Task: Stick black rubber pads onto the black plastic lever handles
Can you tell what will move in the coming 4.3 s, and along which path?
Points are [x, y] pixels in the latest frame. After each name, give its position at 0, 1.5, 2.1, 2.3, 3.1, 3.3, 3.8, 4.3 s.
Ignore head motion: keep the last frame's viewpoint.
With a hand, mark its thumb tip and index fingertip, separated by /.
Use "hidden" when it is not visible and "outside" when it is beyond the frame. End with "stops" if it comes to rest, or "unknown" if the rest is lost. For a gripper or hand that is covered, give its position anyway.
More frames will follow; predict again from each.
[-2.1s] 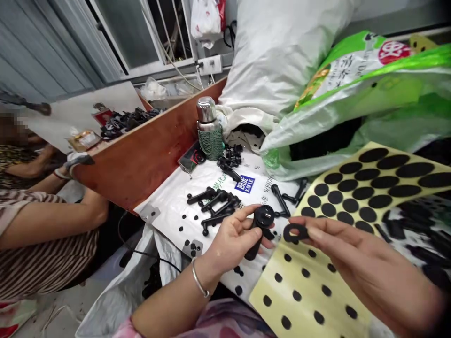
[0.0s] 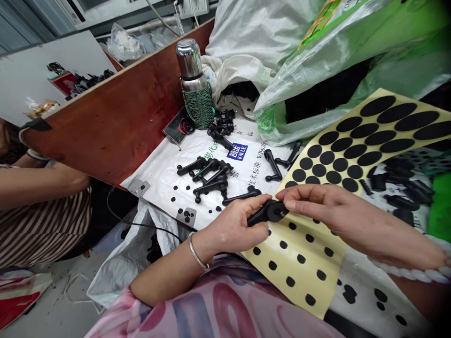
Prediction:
black plastic lever handle: [262, 214] [262, 208] [262, 206] [262, 205] [257, 217] [260, 222] [216, 169] hidden
black rubber pad: [277, 210] [275, 207] [274, 205] [273, 205] [266, 212] [267, 217] hidden hidden
left hand: [265, 229]/[278, 205] [274, 217]/[273, 201] [273, 210]/[271, 198] [272, 211]/[271, 199] [273, 205]/[269, 205] [271, 205]/[267, 210] [212, 159]/[211, 159] [218, 159]/[218, 155]
right hand: [281, 203]/[279, 208] [278, 198]/[278, 207] [281, 195]/[280, 201] [281, 194]/[285, 184] [270, 213]/[268, 205] [272, 214]/[264, 209] [344, 209]/[339, 206] [329, 210]/[329, 207]

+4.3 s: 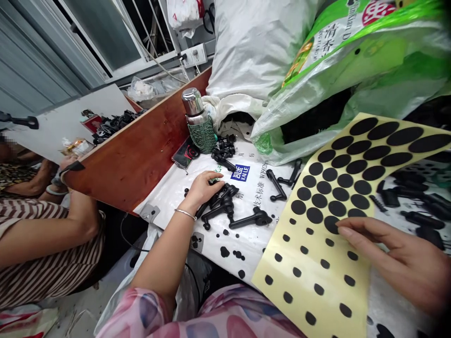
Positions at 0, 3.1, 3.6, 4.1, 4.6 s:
black plastic lever handle: [225, 162] [251, 154] [326, 247] [293, 239] [279, 231]
black rubber pad: hidden [351, 217] [318, 185] [293, 204] [306, 228]
left hand: [223, 181]/[222, 177] [247, 145]/[241, 154] [298, 250]/[329, 242] [318, 255]/[310, 226] [294, 246]/[282, 214]
right hand: [340, 232]/[340, 228] [364, 227]/[363, 222] [338, 184]/[331, 195] [318, 207]/[311, 214] [315, 218]/[304, 218]

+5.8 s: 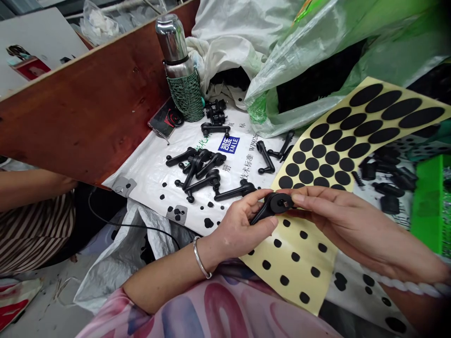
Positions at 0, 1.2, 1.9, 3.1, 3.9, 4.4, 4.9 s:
left hand: [280, 222]/[274, 192] [273, 210]/[271, 193] [280, 204]/[277, 198] [249, 173]/[245, 151] [290, 215]/[290, 190] [289, 199]/[288, 174] [213, 129]/[209, 123]
right hand: [293, 193]/[287, 199] [288, 194]/[287, 201] [282, 196]/[283, 201] [319, 184]/[311, 183] [304, 183]/[301, 192] unknown

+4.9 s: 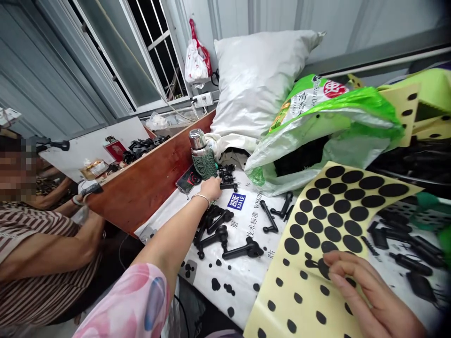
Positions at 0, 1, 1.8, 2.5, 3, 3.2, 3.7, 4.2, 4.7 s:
black plastic lever handle: [227, 186] [294, 260] [271, 264] [272, 270] [271, 273] [271, 272] [272, 280] [274, 273] [274, 270]
black rubber pad: [314, 264] [306, 262] [292, 264] [285, 266] stops
left hand: [224, 188]/[221, 183] [290, 270]/[275, 228] [282, 275]/[279, 245] [280, 292]/[282, 250] [285, 295]/[286, 253] [285, 286]/[286, 253] [269, 258]/[284, 255] [277, 265]/[286, 255] [279, 281]/[283, 257]
right hand: [335, 275]/[334, 277] [298, 277]/[306, 257] [296, 258]/[290, 256] [285, 258]/[284, 258] [286, 258]/[285, 258] [283, 263]/[282, 257] [283, 259]/[284, 265] [284, 260]/[286, 267] [285, 262]/[289, 269]

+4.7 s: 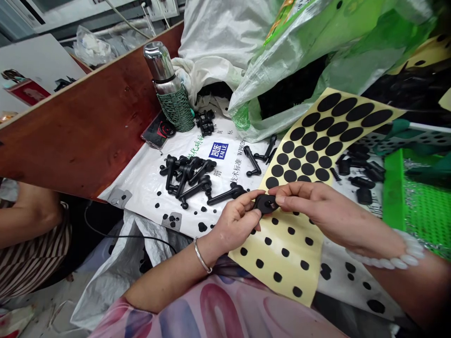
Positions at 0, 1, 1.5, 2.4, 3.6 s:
left hand: [264, 214]/[267, 194] [250, 190]/[262, 191] [252, 191]/[266, 193] [264, 209]/[266, 193] [261, 192]/[260, 195]
right hand: [273, 197]/[273, 203] [277, 193]/[276, 200] [271, 197]/[271, 201] [272, 197]/[274, 202] [263, 193]/[264, 204]

